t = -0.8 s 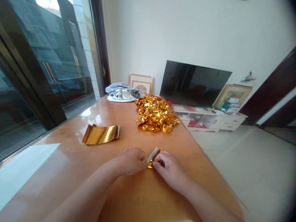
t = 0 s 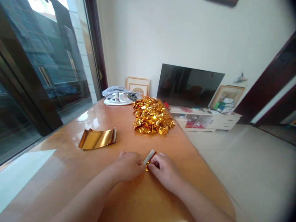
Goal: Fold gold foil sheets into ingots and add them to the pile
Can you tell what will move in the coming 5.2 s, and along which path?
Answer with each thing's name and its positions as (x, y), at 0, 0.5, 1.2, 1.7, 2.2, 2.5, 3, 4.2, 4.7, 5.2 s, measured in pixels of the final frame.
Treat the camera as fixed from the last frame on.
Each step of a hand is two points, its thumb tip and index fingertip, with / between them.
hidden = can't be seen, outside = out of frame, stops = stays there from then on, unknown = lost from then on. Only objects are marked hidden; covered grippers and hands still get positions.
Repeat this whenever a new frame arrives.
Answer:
left hand: (142, 164)/(138, 172) (142, 164)/(139, 171) (143, 165)/(145, 165) (143, 166)/(149, 165) (142, 167)/(149, 166) (141, 169)/(149, 167) (141, 171)/(149, 168) (142, 169)/(149, 166) (145, 166)/(148, 165) (145, 165)/(144, 165)
right hand: (151, 164)/(154, 168) (152, 165)/(154, 167) (152, 165)/(152, 167) (155, 166)/(153, 166) (157, 167)/(153, 166) (153, 168)/(153, 166) (149, 169)/(154, 165) (163, 167)/(163, 163) (159, 155)/(156, 151) (157, 158)/(153, 154)

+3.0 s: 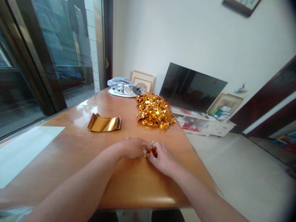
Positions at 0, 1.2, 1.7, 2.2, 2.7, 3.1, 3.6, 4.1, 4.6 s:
folded gold foil sheet: (150, 149) (153, 149) (152, 149) (152, 150) (153, 148) (158, 149) stops
left hand: (143, 155)/(149, 154) (144, 154)/(149, 152) (147, 152)/(149, 151) (146, 151)/(145, 151) (148, 148)/(147, 148) (150, 145)/(153, 146) (153, 157)/(160, 156) (155, 156)/(157, 159) (156, 154)/(156, 157)
right hand: (150, 155)/(154, 152) (161, 155)/(162, 152) (159, 145)/(156, 141) (157, 147)/(153, 143) (158, 151)/(156, 148) (160, 154)/(159, 152) (161, 153)/(159, 149) (169, 153)/(166, 152) (169, 161)/(166, 159)

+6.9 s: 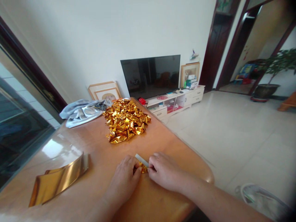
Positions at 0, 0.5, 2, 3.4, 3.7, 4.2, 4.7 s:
folded gold foil sheet: (142, 163) (143, 164) (141, 166) (137, 166) (136, 166) (139, 165) (142, 167)
left hand: (139, 168)/(139, 171) (140, 168)/(144, 169) (135, 171)/(144, 171) (135, 173)/(146, 173) (135, 172)/(145, 174) (137, 171)/(145, 172) (138, 171)/(144, 173)
right hand: (152, 170)/(153, 171) (153, 169)/(153, 170) (150, 183)/(149, 180) (141, 183)/(140, 181) (140, 184)/(138, 180) (145, 186)/(145, 183) (157, 176)/(159, 181)

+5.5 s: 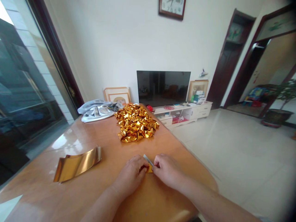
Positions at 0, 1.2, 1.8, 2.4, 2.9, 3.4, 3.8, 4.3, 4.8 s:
folded gold foil sheet: (148, 165) (146, 165) (154, 162) (155, 211) hidden hidden hidden hidden hidden
left hand: (144, 169)/(149, 170) (144, 169)/(142, 159) (137, 155)/(142, 150) (145, 211)/(151, 221) unknown
right hand: (157, 167)/(157, 168) (154, 166)/(154, 168) (163, 161)/(165, 166) (176, 187)/(171, 188) unknown

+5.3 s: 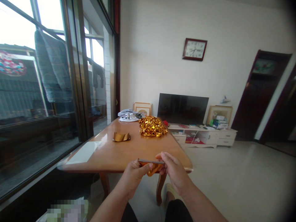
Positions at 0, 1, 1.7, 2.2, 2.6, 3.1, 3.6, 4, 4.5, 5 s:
folded gold foil sheet: (153, 166) (151, 167) (151, 167) (151, 167) (150, 169) (153, 172) (153, 174) (152, 173) (152, 172) (155, 173)
left hand: (154, 165)/(158, 165) (153, 167)/(154, 169) (148, 162)/(150, 165) (148, 162)/(150, 165) (144, 161)/(147, 167) (153, 168)/(154, 172) (153, 169)/(152, 177) (151, 168)/(149, 175) (151, 168)/(149, 175) (150, 168)/(146, 174)
right hand: (163, 154)/(156, 159) (158, 161)/(157, 171) (159, 162)/(158, 172) (160, 164)/(158, 172) (160, 165)/(158, 173) (159, 169)/(158, 177) (158, 169)/(159, 178) (161, 166)/(160, 173) (163, 162)/(159, 169) (162, 165)/(160, 172)

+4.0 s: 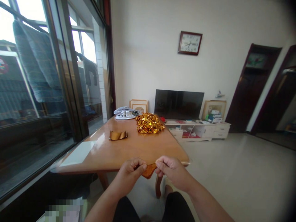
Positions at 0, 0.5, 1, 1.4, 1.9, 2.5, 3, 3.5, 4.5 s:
folded gold foil sheet: (149, 170) (149, 170) (152, 170) (150, 168) (151, 168) (152, 177) (154, 178) (154, 179) (151, 169)
left hand: (147, 166)/(146, 172) (148, 165)/(146, 172) (146, 165)/(143, 172) (140, 158)/(145, 165) (142, 162)/(144, 168) (148, 167)/(143, 175) (143, 163)/(147, 172) (145, 168)/(147, 170) (149, 164)/(147, 165)
right hand: (157, 163)/(157, 170) (159, 159)/(156, 166) (158, 162)/(157, 169) (159, 161)/(158, 168) (159, 161)/(157, 169) (150, 170)/(151, 173) (152, 169)/(155, 174) (152, 170)/(154, 175) (153, 163)/(152, 168)

